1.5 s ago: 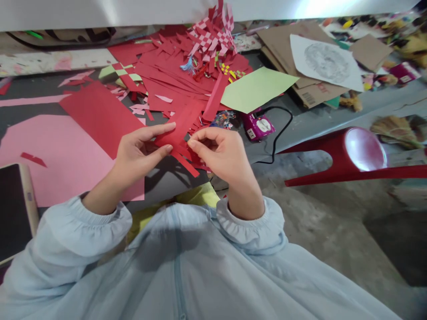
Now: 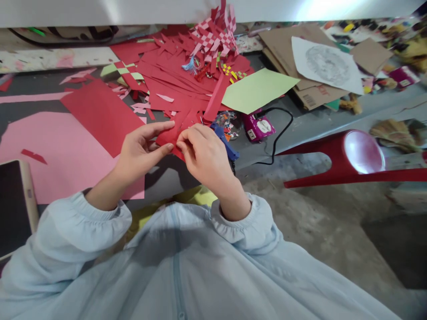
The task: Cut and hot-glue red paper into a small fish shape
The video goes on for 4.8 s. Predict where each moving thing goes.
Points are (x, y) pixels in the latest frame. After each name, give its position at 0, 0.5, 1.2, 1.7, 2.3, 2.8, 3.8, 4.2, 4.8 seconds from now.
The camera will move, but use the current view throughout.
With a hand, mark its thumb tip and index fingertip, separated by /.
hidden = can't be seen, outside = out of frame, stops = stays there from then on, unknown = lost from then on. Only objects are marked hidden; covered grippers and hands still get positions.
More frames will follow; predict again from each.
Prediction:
left hand: (177, 147)/(173, 126) (177, 147)/(174, 126) (177, 144)/(169, 123) (179, 144)/(170, 126) (178, 147)/(171, 127) (182, 151)/(178, 145) (180, 147)/(179, 144) (181, 150)/(180, 149) (181, 146)/(181, 145)
right hand: (180, 141)/(179, 150) (202, 128)/(201, 137) (186, 151)/(178, 158) (185, 149)/(178, 154) (207, 134)/(204, 144) (186, 141)/(184, 148) (191, 137)/(190, 144) (187, 140)/(185, 147) (204, 132)/(202, 146)

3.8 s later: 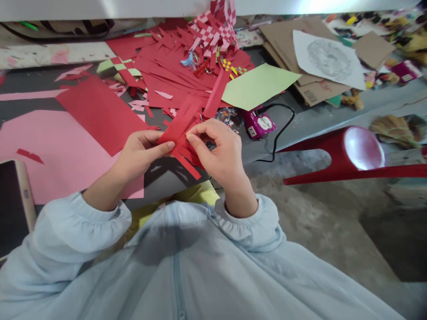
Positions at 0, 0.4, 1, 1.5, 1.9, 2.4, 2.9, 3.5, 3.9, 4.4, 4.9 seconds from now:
woven red paper strip piece: (179, 137) (179, 139) (180, 137) (180, 139) (180, 141) (182, 139) (182, 139) (180, 142) stops
left hand: (179, 145)/(178, 142) (180, 148)/(179, 148) (180, 144)/(180, 143) (178, 144)/(179, 147) (180, 148)/(181, 147) (180, 148)/(181, 148) (180, 147)/(180, 146) (182, 149)/(178, 154) (180, 147)/(179, 149) (185, 154)/(180, 158) (181, 149)/(178, 152)
right hand: (190, 135)/(189, 142) (186, 138)/(184, 145) (204, 129)/(201, 144) (194, 136)/(189, 142) (185, 140)/(182, 144) (202, 123)/(203, 133) (194, 138)/(193, 139) (183, 142)/(183, 145) (196, 134)/(195, 138) (191, 137)/(194, 143) (190, 142)/(193, 148)

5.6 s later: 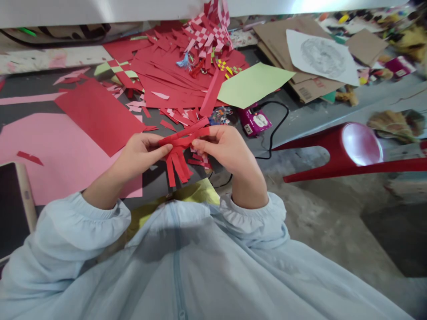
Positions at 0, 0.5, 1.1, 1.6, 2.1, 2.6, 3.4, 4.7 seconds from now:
woven red paper strip piece: (177, 143) (177, 141) (179, 150) (164, 127) (151, 110) (151, 109) (129, 99) (116, 95)
left hand: (176, 148)/(173, 152) (175, 146)/(174, 148) (177, 152)/(173, 156) (162, 132)/(162, 137) (148, 116)/(148, 119) (145, 117)/(146, 119) (136, 104)/(130, 109) (112, 101)/(111, 106)
right hand: (189, 143)/(191, 145) (185, 145)/(189, 146) (191, 151)/(196, 157) (204, 149)/(206, 150) (176, 161)/(176, 152) (165, 154)/(173, 156) (215, 156)/(217, 162) (205, 150)/(206, 150)

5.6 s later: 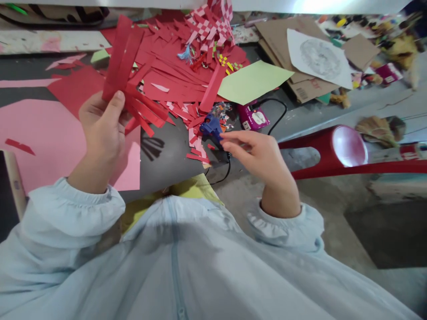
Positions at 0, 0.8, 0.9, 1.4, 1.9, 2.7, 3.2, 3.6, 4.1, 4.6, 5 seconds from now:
woven red paper strip piece: (127, 87) (134, 87) (135, 87) (135, 87) (135, 87) (138, 89) (156, 119) (154, 142) (163, 145) stops
left hand: (127, 90)/(124, 95) (131, 92)/(127, 97) (132, 91)/(128, 97) (133, 94)/(126, 98) (135, 96)/(129, 97) (139, 104)/(131, 99) (155, 120)/(152, 114) (152, 133)/(156, 126) (184, 155)/(184, 151) (168, 129)/(163, 134) (145, 118)/(134, 129)
right hand: (224, 146)/(218, 138) (267, 123)/(234, 126) (275, 110)/(230, 126) (224, 119)/(223, 130) (217, 140)/(214, 127) (260, 108)/(228, 118) (274, 93)/(216, 107) (260, 92)/(217, 101) (234, 75)/(188, 83) (224, 84)/(187, 93) (226, 84)/(182, 93)

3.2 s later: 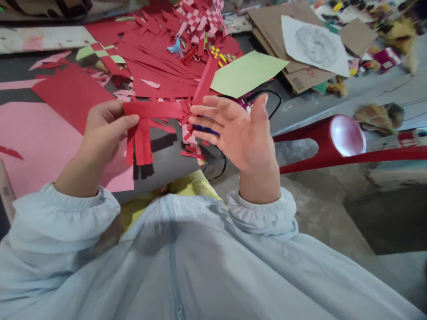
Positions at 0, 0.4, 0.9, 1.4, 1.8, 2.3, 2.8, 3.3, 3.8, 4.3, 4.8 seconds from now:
woven red paper strip piece: (144, 118) (146, 141) (153, 145) (153, 145) (153, 145) (153, 145) (153, 145) (153, 145) (153, 145) (148, 142) (148, 140)
left hand: (143, 119)/(140, 113) (143, 133)/(147, 125) (175, 154)/(177, 149) (155, 128)/(151, 133) (125, 118)/(120, 130) (177, 151)/(173, 154) (217, 191)/(218, 195) (215, 190)/(217, 196) (180, 194)/(170, 198) (138, 137)/(139, 131) (143, 139)/(146, 136)
right hand: (262, 85)/(204, 103) (249, 85)/(206, 97) (219, 68)/(173, 78) (210, 79)/(174, 89) (213, 78)/(170, 90) (251, 84)/(194, 86) (287, 78)/(277, 51) (329, 67)/(274, 57) (249, 92)/(228, 101) (197, 123)/(190, 128) (200, 119)/(197, 124)

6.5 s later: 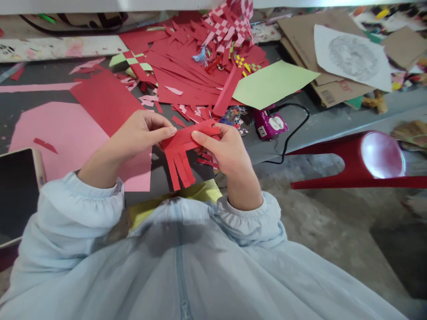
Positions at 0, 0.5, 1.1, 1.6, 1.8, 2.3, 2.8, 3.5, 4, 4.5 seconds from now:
woven red paper strip piece: (181, 143) (182, 143) (182, 141) (182, 141) (182, 141) (182, 142) (181, 142) (181, 142) (181, 140) (181, 133)
left hand: (177, 133)/(174, 140) (184, 146)/(174, 151) (181, 144)/(173, 148) (181, 144)/(175, 145) (181, 143)/(174, 146) (183, 146)/(176, 147) (185, 144)/(177, 148) (184, 145)/(172, 150) (183, 144)/(176, 145) (180, 135)/(169, 141)
right hand: (188, 132)/(193, 138) (189, 134)/(198, 141) (193, 133)/(195, 136) (196, 132)/(199, 138) (196, 132)/(199, 138) (192, 134)/(195, 141) (195, 129)/(202, 137) (192, 132)/(201, 139) (198, 130)/(204, 139) (262, 105)/(250, 124)

